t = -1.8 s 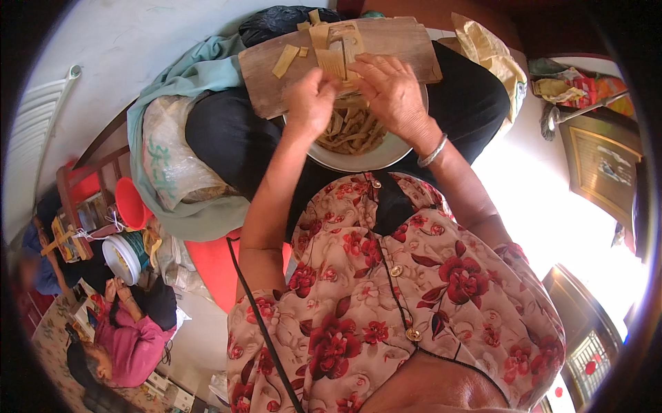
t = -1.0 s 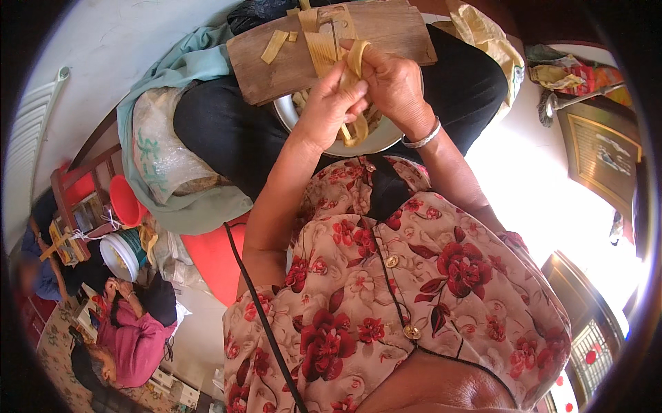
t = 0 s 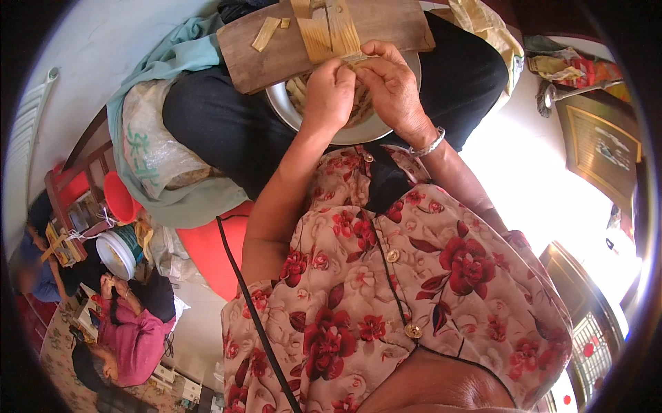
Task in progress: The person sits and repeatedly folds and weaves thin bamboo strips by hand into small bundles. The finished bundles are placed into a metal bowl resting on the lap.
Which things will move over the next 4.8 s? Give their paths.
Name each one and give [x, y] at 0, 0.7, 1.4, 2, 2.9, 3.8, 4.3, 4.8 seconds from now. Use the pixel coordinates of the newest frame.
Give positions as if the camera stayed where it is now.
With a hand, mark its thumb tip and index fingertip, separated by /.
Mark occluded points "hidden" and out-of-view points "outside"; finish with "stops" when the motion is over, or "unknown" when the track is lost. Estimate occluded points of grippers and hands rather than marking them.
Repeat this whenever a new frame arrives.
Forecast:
thin yellow strip: [352, 64] [349, 67] [322, 40] [340, 118] [357, 46] [354, 64] [355, 74] [344, 69]
left hand: [344, 67]/[350, 76] [349, 76]/[347, 67] [305, 39]/[301, 37] [346, 67]/[350, 83] [361, 66]/[363, 71] [357, 71]/[354, 72] [349, 77]/[358, 68] [341, 85]/[338, 84]
right hand: [360, 71]/[359, 65] [353, 63]/[347, 59] [354, 36]/[354, 30] [343, 125]/[337, 129] [356, 48]/[367, 51] [362, 77]/[355, 69] [363, 82]/[364, 77] [381, 32]/[374, 27]

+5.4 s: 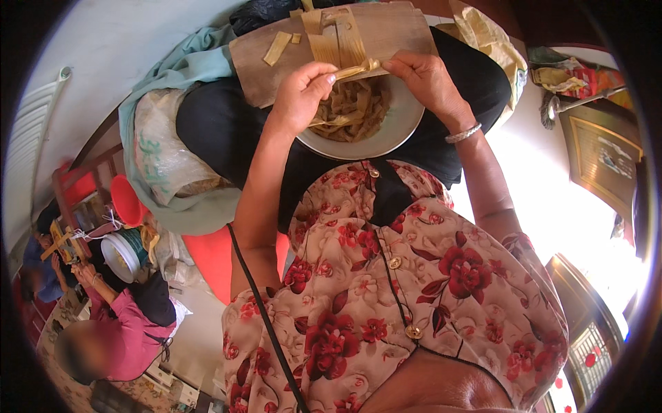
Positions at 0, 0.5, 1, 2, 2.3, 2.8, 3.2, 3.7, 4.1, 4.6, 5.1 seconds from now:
thin yellow strip: [355, 70] [345, 50] [367, 116] [372, 66] [372, 98] [371, 87] [365, 102] [359, 96] [367, 104] [344, 74] [329, 53]
left hand: [333, 78]/[338, 74] [322, 50]/[323, 48] [371, 88]/[377, 85] [382, 93]/[386, 82] [360, 107]/[363, 97] [367, 94]/[370, 80] [358, 115]/[367, 126] [345, 106]/[340, 92] [360, 104]/[353, 101] [328, 77]/[330, 78] [313, 50]/[309, 48]
right hand: [386, 67]/[390, 71] [377, 50]/[382, 53] [368, 83]/[372, 74] [378, 69]/[379, 66] [364, 97]/[362, 98] [372, 95]/[365, 87] [374, 67]/[367, 66] [377, 107]/[375, 99] [372, 100]/[371, 103] [364, 69]/[358, 67] [363, 49]/[360, 43]

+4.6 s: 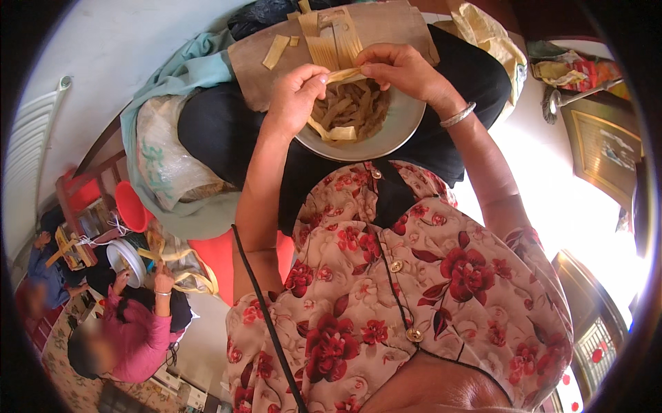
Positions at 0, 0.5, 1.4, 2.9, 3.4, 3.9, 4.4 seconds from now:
thin yellow strip: [343, 75] [328, 54] [385, 107] [362, 101] [355, 92] [339, 52] [350, 81]
left hand: [327, 78]/[330, 79] [311, 52]/[308, 50] [352, 84]/[371, 95] [350, 121]/[351, 127] [350, 96]/[350, 96] [320, 47]/[319, 47] [360, 84]/[357, 87]
right hand: [363, 70]/[357, 67] [361, 49]/[358, 43] [369, 110]/[355, 116] [373, 85]/[373, 83] [366, 84]/[361, 85] [360, 44]/[359, 42] [366, 94]/[361, 91]

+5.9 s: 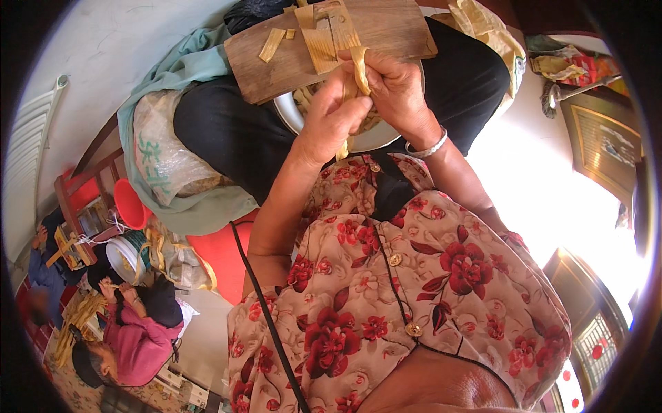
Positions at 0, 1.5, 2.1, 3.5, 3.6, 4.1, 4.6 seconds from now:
thin yellow strip: [360, 70] [354, 93] [349, 96] [338, 84] [346, 83] [333, 50] [318, 54]
left hand: [363, 94]/[369, 74] [350, 112]/[349, 106] [347, 104]/[351, 77] [316, 85]/[320, 103] [329, 81]/[331, 100] [313, 50]/[319, 50] [310, 54]/[311, 57]
right hand: [352, 69]/[345, 57] [391, 50]/[380, 39] [364, 96]/[359, 88] [394, 57]/[386, 52] [368, 59]/[361, 51] [356, 43]/[352, 41] [365, 59]/[364, 47]

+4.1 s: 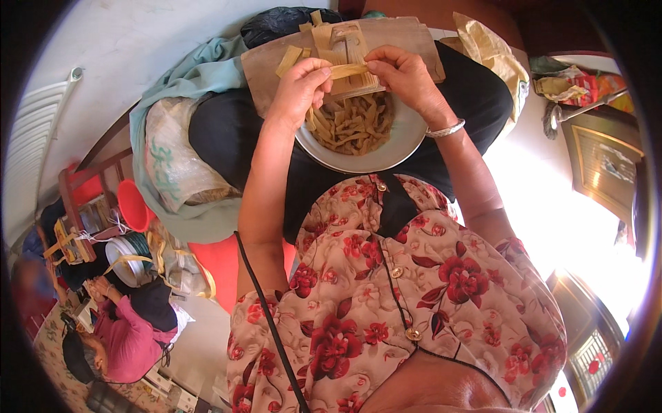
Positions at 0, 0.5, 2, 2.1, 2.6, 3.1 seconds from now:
thin yellow strip: [346, 71] [332, 74] [375, 118] [375, 115] [370, 110] [374, 117]
left hand: [328, 69]/[333, 70] [324, 73]/[324, 76] [376, 129]/[373, 107] [380, 123]/[376, 105] [365, 116]/[370, 121] [362, 138]/[358, 135]
right hand: [369, 65]/[365, 63] [377, 82]/[376, 70] [374, 117]/[362, 121] [373, 117]/[364, 117] [375, 109]/[374, 106] [394, 97]/[384, 95]

